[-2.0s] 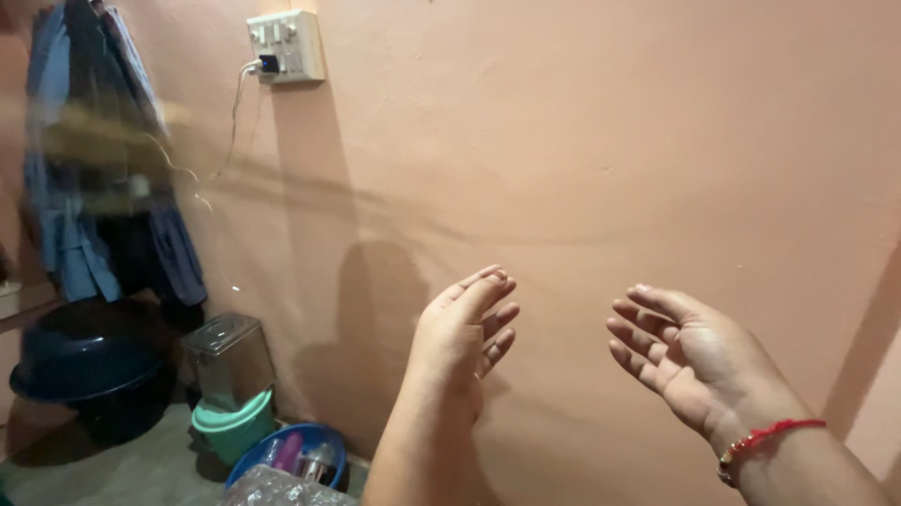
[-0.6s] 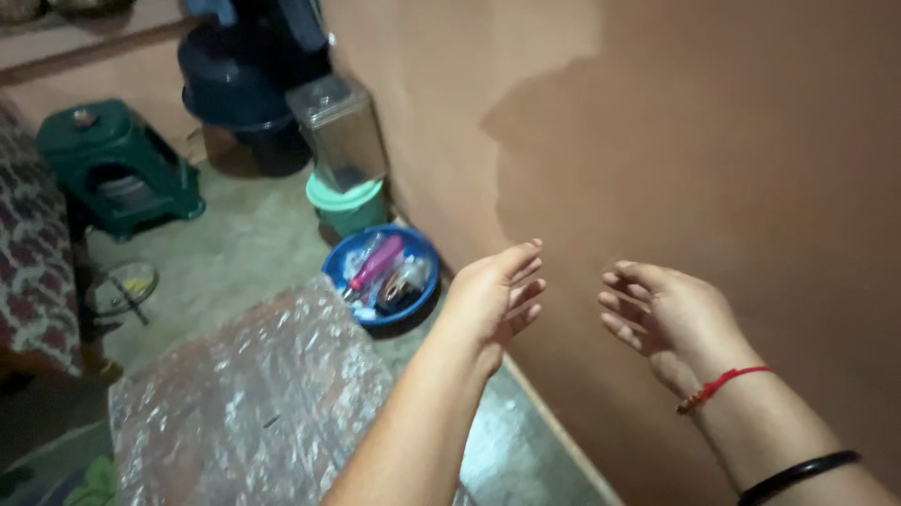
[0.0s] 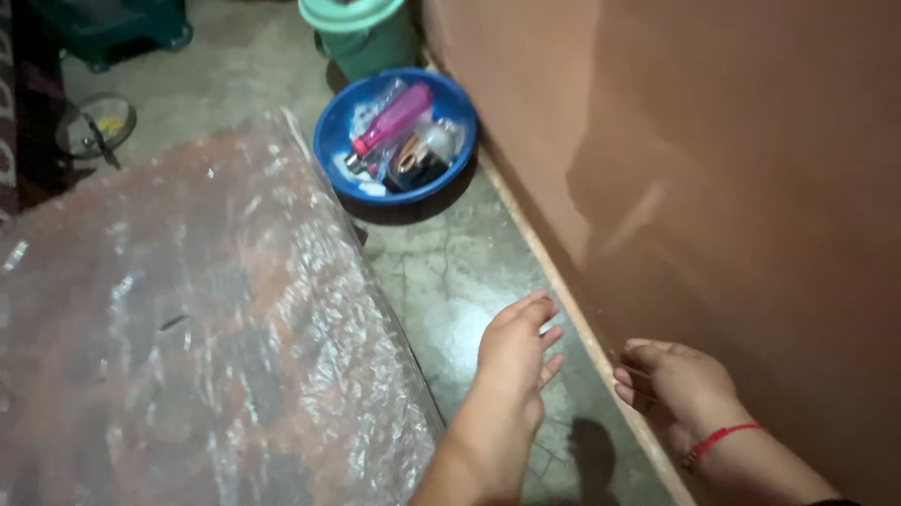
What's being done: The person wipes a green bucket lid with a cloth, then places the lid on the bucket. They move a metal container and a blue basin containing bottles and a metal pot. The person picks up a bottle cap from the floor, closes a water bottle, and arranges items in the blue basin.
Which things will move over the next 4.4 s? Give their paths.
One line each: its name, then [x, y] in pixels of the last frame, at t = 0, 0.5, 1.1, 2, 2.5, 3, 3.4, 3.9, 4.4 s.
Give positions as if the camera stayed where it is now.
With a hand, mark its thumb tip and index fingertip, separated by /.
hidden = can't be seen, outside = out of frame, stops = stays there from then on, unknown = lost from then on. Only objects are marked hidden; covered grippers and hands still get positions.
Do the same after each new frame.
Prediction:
white bottle cap: hidden [551, 343] [560, 370] [557, 308] [506, 268] [283, 381] [182, 486] outside outside
left hand: [542, 305]/[546, 293] [517, 372]/[514, 360] [539, 366]/[539, 360] [552, 311]/[550, 303] [502, 284]/[502, 276] [269, 413]/[275, 390] outside outside outside
right hand: [635, 346]/[627, 348] [576, 373]/[571, 374] [560, 383]/[553, 366] [559, 318]/[561, 304] [524, 292]/[525, 266] [340, 390]/[341, 363] [323, 470]/[314, 445] outside outside

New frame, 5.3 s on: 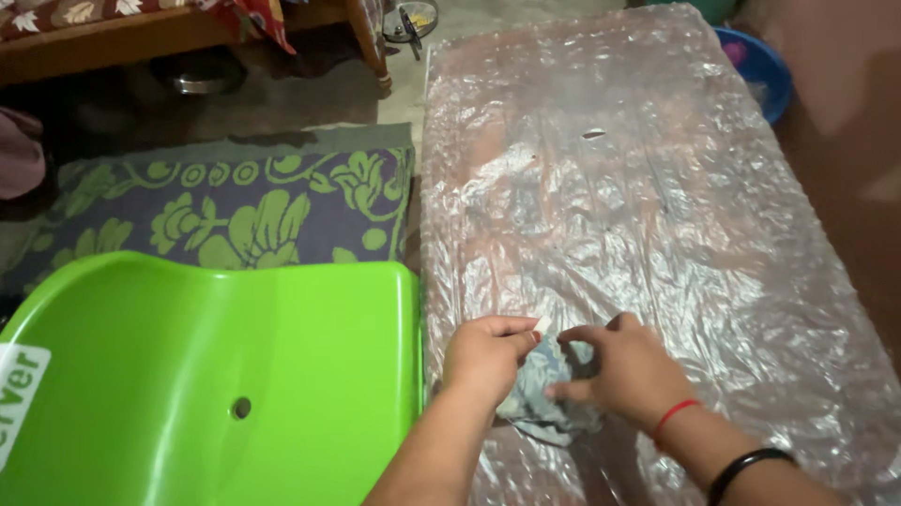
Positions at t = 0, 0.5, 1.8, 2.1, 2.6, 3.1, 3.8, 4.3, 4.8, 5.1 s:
white bottle cap: [542, 325] [569, 354] hidden hidden hidden hidden hidden hidden hidden hidden
blue-grey cloth rag: [546, 387] [650, 382] hidden hidden hidden hidden hidden hidden hidden hidden
left hand: [542, 336]/[540, 326] [564, 363]/[561, 356] unknown
right hand: [557, 390]/[572, 339] [630, 389]/[632, 367] unknown

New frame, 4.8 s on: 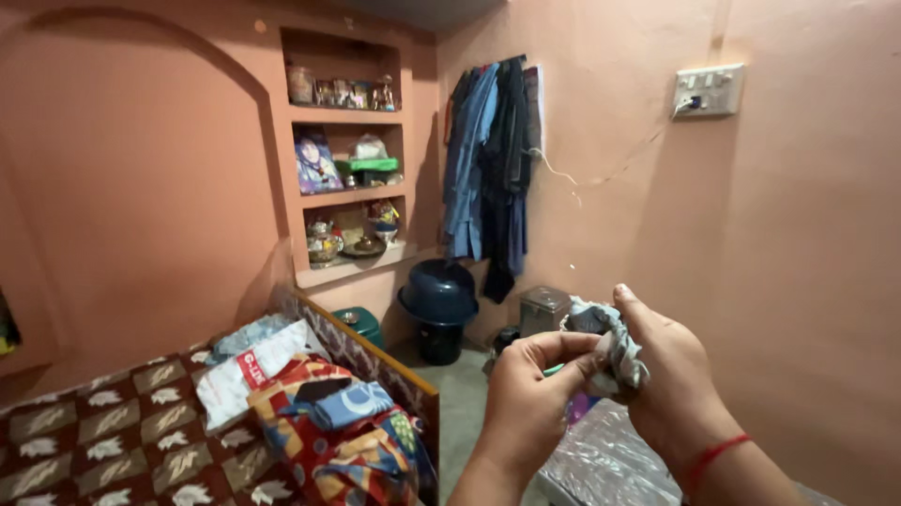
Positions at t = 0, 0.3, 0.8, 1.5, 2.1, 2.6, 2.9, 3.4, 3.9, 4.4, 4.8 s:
white bottle cap: [604, 347] [555, 321] [506, 295] [480, 238] hidden hidden hidden hidden hidden [605, 296] [598, 338]
blue-grey cloth rag: [610, 343] [557, 314] [522, 301] [495, 246] [521, 220] [564, 205] [581, 202] [594, 208] [613, 245] [622, 319] [630, 391]
left hand: [593, 349]/[601, 344] [549, 329]/[561, 320] [498, 301]/[507, 297] [473, 237]/[481, 238] [505, 204]/[513, 203] [542, 191]/[551, 190] [563, 188]/[572, 188] [581, 192]/[589, 195] [604, 230]/[611, 233] [605, 289]/[611, 294] [602, 332]/[607, 339]
right hand: [620, 284]/[595, 304] [548, 280]/[546, 306] [522, 260]/[511, 280] [489, 221]/[488, 230] [503, 211]/[509, 208] [547, 197]/[553, 196] [562, 194]/[570, 192] [581, 201]/[585, 199] [600, 234]/[606, 234] [624, 303]/[624, 308] [640, 377]/[636, 381]

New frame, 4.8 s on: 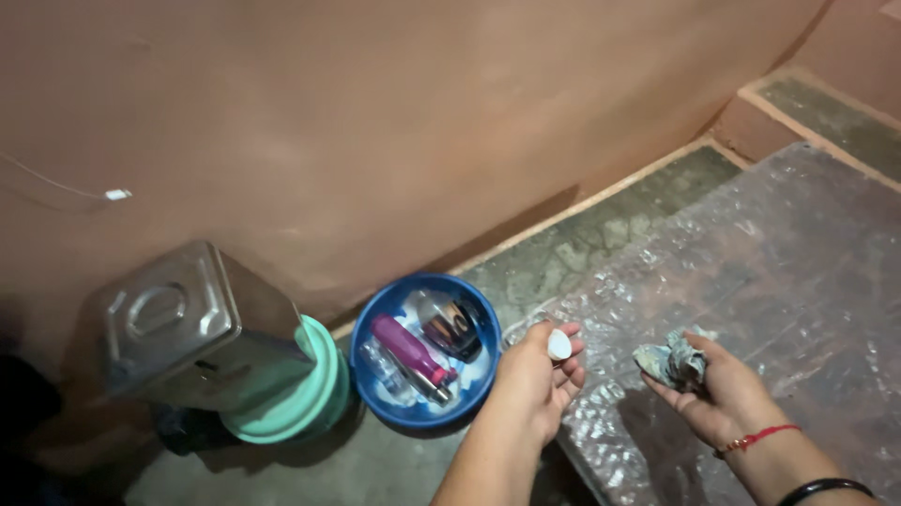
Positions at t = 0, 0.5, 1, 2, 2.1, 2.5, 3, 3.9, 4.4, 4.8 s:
white bottle cap: [559, 344] [559, 408] hidden hidden hidden hidden hidden hidden hidden [580, 325]
blue-grey cloth rag: [672, 361] [695, 188] stops
plastic-covered wooden table: [760, 323] [760, 323] [760, 323] [649, 353] [650, 349] [652, 336] [666, 320] [725, 250] [708, 239] [694, 215]
left hand: [545, 321]/[576, 328] [550, 390]/[570, 389] [547, 415]/[548, 425] [550, 376]/[536, 362] [553, 372]/[532, 351] [568, 386]/[548, 393] [584, 399]/[529, 391] [635, 322]/[589, 328] [631, 320]/[587, 327] [585, 294]/[585, 301]
right hand: [693, 333]/[672, 338] [668, 381]/[668, 375] [624, 454]/[635, 398] [564, 412]/[599, 351] [563, 400]/[598, 345] [591, 393]/[624, 356] [650, 395]/[738, 415] [704, 318]/[787, 325] [692, 312]/[758, 319] [644, 288]/[654, 279]

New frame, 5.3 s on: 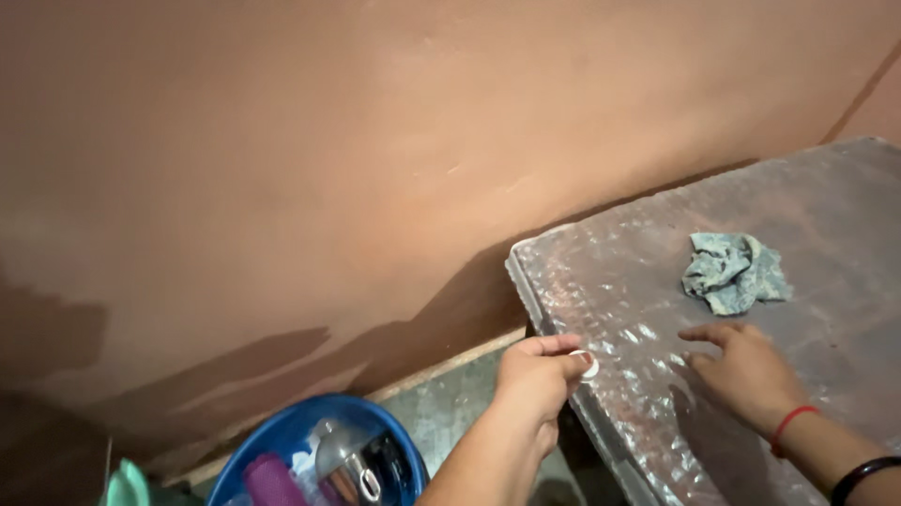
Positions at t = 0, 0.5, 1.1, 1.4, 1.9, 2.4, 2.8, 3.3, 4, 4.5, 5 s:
white bottle cap: [584, 364] [586, 301] [618, 270] [638, 266] [675, 259] [628, 260] [517, 310] [306, 469] outside stops
blue-grey cloth rag: [734, 271] [734, 271] [652, 284] [647, 247] [688, 296] [659, 285] [695, 279] hidden hidden hidden hidden
left hand: [589, 363]/[577, 342] [601, 308]/[589, 286] [630, 280]/[612, 253] [647, 260]/[640, 252] [687, 275]/[668, 256] [640, 271]/[620, 259] [529, 322]/[505, 305] outside/[242, 479] outside outside outside
right hand: [692, 357]/[684, 334] [698, 296]/[692, 273] [675, 252]/[678, 248] [649, 246]/[650, 230] [663, 236]/[653, 240] [658, 253]/[667, 254] [557, 287]/[544, 295] [311, 454]/[307, 449] outside outside outside

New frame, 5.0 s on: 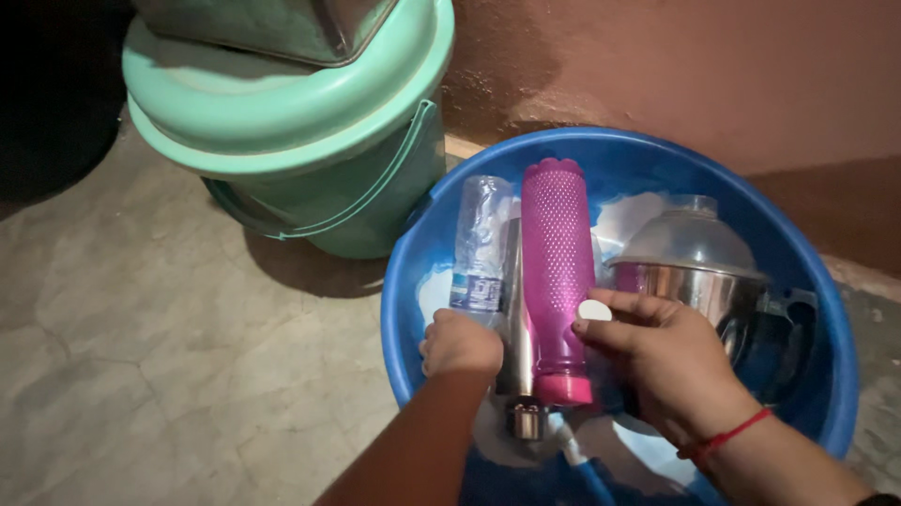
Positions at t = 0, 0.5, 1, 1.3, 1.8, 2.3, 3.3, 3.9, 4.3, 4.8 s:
white bottle cap: [594, 312] [609, 275] hidden hidden hidden hidden hidden hidden hidden hidden
clear plastic water bottle: [483, 253] [523, 225] outside hidden hidden hidden hidden hidden hidden hidden
left hand: [488, 333]/[446, 320] [492, 302]/[435, 276] unknown
right hand: [585, 325]/[577, 302] [640, 282]/[612, 277] unknown

